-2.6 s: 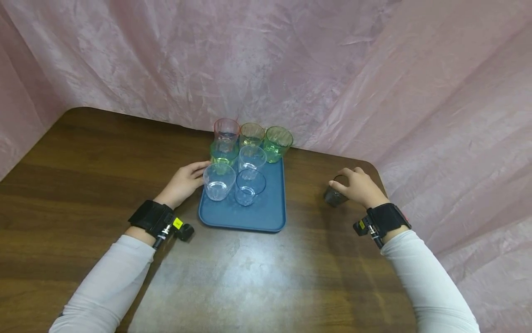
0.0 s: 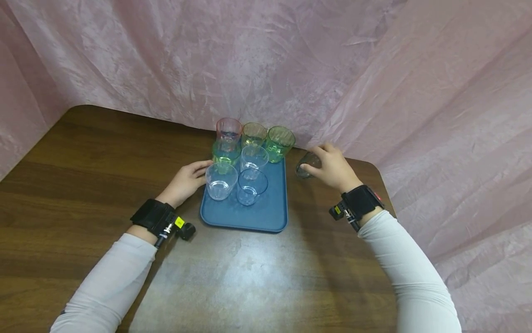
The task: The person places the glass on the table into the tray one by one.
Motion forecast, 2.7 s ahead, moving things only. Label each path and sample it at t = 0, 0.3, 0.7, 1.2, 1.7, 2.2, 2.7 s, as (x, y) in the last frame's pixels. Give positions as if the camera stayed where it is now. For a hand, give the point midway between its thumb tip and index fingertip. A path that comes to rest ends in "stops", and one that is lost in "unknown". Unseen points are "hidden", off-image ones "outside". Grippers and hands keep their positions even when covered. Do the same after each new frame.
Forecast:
dark gray transparent glass: (308, 166) (297, 164) (285, 165) (280, 169) stops
right hand: (301, 158) (291, 158) (277, 159) (270, 162) stops

